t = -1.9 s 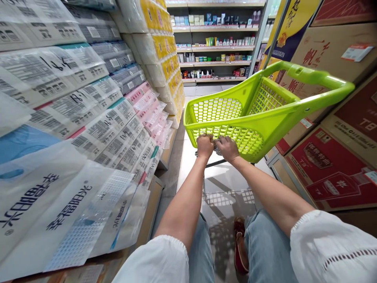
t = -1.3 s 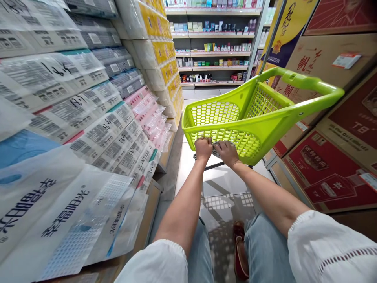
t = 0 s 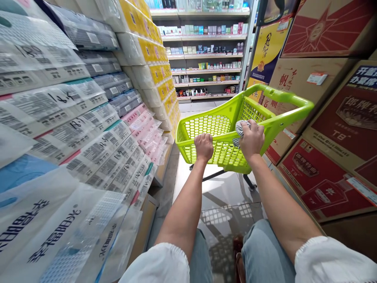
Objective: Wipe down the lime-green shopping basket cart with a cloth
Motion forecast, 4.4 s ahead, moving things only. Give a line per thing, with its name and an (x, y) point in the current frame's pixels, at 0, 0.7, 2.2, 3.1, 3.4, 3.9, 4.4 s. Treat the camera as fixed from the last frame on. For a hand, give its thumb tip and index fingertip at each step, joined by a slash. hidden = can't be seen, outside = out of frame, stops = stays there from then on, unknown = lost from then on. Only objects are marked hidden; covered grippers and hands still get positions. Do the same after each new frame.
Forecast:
lime-green shopping cart: (230, 131) (226, 135) (225, 130) stops
grey-and-white striped cloth: (242, 131) (236, 137) (218, 149) (217, 151) (217, 163) (218, 152) (220, 160)
left hand: (211, 137)/(212, 140) (208, 141)/(209, 145) (210, 153)/(212, 155) (211, 150)/(212, 154) (210, 149)/(211, 148) (210, 149)/(211, 149) (211, 152)/(210, 146)
right hand: (243, 133)/(241, 123) (238, 137)/(236, 128) (220, 151)/(216, 146) (220, 151)/(216, 145) (216, 165)/(213, 162) (221, 150)/(218, 145) (221, 163)/(216, 158)

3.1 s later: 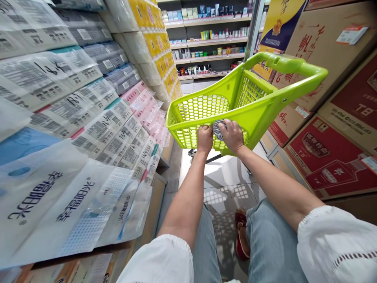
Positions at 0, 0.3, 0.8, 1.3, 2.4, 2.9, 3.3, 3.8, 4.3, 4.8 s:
grey-and-white striped cloth: (220, 129) (220, 142) (221, 130) (223, 139) (235, 125) (231, 145) (232, 130) (231, 138) (231, 139) (233, 126)
left hand: (213, 128)/(215, 133) (213, 127)/(214, 126) (213, 127)/(214, 127) (213, 130)/(212, 124) (222, 132)/(225, 132) (223, 132)/(225, 128) (222, 133)/(225, 132) (224, 132)/(226, 128) (223, 132)/(226, 128) (223, 133)/(225, 132)
right hand: (223, 128)/(219, 123) (219, 144)/(216, 142) (225, 128)/(221, 123) (224, 142)/(219, 137) (236, 134)/(231, 124) (233, 147)/(228, 145) (235, 133)/(229, 126) (234, 140)/(229, 136) (232, 143)/(227, 139) (236, 129)/(231, 122)

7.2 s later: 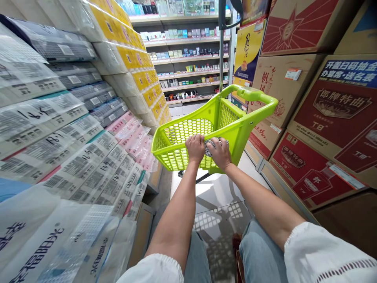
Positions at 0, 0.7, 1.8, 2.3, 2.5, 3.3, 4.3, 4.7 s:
lime-green shopping cart: (207, 134) (208, 134) (201, 138) stops
grey-and-white striped cloth: (211, 148) (204, 138) (222, 133) (233, 127) (232, 128) (217, 137) (222, 155) (224, 140)
left hand: (203, 137)/(203, 140) (201, 140)/(202, 142) (197, 138)/(198, 145) (218, 129)/(219, 138) (218, 130)/(219, 138) (214, 134)/(216, 138) (219, 124)/(219, 133) (216, 125)/(216, 133)
right hand: (213, 147)/(209, 144) (204, 142)/(201, 134) (224, 137)/(221, 126) (236, 132)/(234, 120) (232, 133)/(231, 122) (219, 141)/(215, 131) (224, 158)/(220, 152) (226, 144)/(223, 136)

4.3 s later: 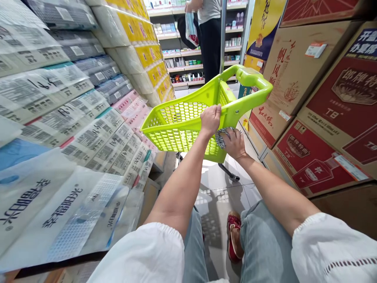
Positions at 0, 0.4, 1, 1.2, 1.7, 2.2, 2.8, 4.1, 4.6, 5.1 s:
lime-green shopping cart: (201, 118) (201, 117) (200, 117) (200, 117) (198, 117) (200, 118) (201, 117) (195, 117) (193, 118) (191, 118)
grey-and-white striped cloth: (223, 138) (226, 122) (220, 139) (225, 122) (221, 134) (227, 109) (223, 110) (241, 103) (246, 102) (224, 111)
left hand: (221, 105)/(220, 115) (218, 105)/(218, 115) (218, 105)/(218, 115) (218, 105)/(219, 115) (217, 105)/(217, 115) (221, 107)/(222, 116) (220, 110)/(222, 116) (216, 104)/(216, 112) (230, 99)/(231, 107) (222, 103)/(225, 107)
right hand: (224, 141)/(221, 135) (227, 126)/(224, 118) (222, 140)/(218, 135) (225, 124)/(223, 117) (223, 136)/(220, 130) (229, 113)/(228, 102) (223, 115)/(222, 105) (240, 105)/(242, 92) (248, 103)/(247, 92) (226, 116)/(223, 105)

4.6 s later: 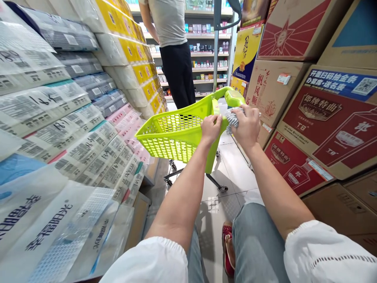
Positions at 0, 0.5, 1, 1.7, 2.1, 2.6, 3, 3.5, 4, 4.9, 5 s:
lime-green shopping cart: (190, 131) (187, 132) (187, 131) (188, 130) (190, 130) (190, 131) (188, 132) (184, 133) stops
grey-and-white striped cloth: (234, 119) (216, 126) (231, 121) (238, 116) (235, 117) (232, 116) (213, 125) (215, 122) (217, 119) (204, 124) (209, 114)
left hand: (221, 116)/(222, 122) (214, 119)/(217, 122) (215, 117)/(216, 124) (213, 118)/(215, 126) (215, 115)/(215, 121) (215, 116)/(216, 129) (205, 117)/(205, 132) (201, 119)/(200, 134) (199, 118)/(198, 134) (175, 124)/(173, 135) (175, 124)/(173, 134)
right hand: (236, 120)/(234, 111) (218, 130)/(215, 121) (231, 121)/(229, 112) (237, 112)/(236, 108) (236, 115)/(233, 112) (230, 114)/(227, 109) (212, 124)/(208, 117) (214, 119)/(210, 114) (218, 115)/(213, 110) (200, 111)/(201, 110) (204, 101)/(204, 96)

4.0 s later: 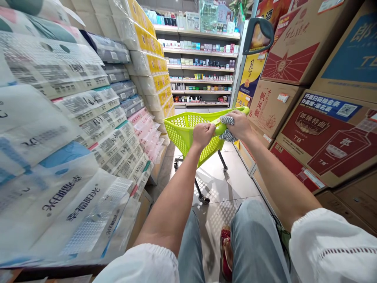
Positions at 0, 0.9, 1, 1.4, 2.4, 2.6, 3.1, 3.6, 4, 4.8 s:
grey-and-white striped cloth: (227, 126) (218, 129) (222, 122) (213, 121) (219, 123) (218, 123) (218, 124) (207, 126) (212, 125) (225, 127)
left hand: (214, 124)/(211, 136) (195, 127)/(192, 136) (195, 127)/(192, 135) (206, 119)/(204, 128) (197, 124)/(194, 132) (198, 124)/(195, 131) (196, 124)/(193, 133) (193, 119)/(190, 125) (197, 119)/(193, 127) (201, 120)/(198, 128)
right hand: (228, 123)/(224, 119) (217, 119)/(216, 118) (221, 111)/(220, 108) (209, 127)/(207, 121) (218, 119)/(217, 117) (217, 120)/(217, 116) (216, 119)/(216, 117) (202, 120)/(205, 113) (209, 120)/(210, 118) (224, 118)/(226, 116)

